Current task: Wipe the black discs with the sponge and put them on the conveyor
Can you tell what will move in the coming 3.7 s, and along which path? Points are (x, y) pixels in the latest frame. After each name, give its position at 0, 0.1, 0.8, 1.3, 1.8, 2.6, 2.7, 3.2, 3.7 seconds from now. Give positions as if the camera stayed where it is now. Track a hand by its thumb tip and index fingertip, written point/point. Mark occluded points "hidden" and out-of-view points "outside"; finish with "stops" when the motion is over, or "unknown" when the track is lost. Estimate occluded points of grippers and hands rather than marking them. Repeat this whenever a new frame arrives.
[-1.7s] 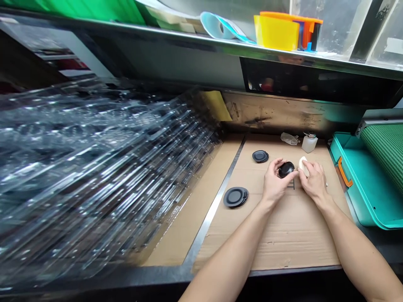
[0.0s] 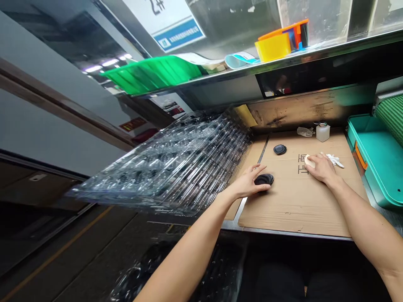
black round disc: (263, 180) (265, 197) (267, 209) (267, 209) (267, 209) (267, 209) (267, 209) (269, 214) (267, 178)
black round disc: (268, 179) (268, 179) (267, 187) (265, 187) (258, 200) (262, 211) (266, 212) (269, 212) (265, 177)
left hand: (269, 183)/(267, 168) (270, 185)/(270, 171) (272, 193)/(272, 174) (272, 190)/(271, 178) (247, 190)/(264, 184) (270, 213)/(270, 195) (271, 218)/(274, 199) (264, 222)/(284, 207) (267, 185)/(272, 167)

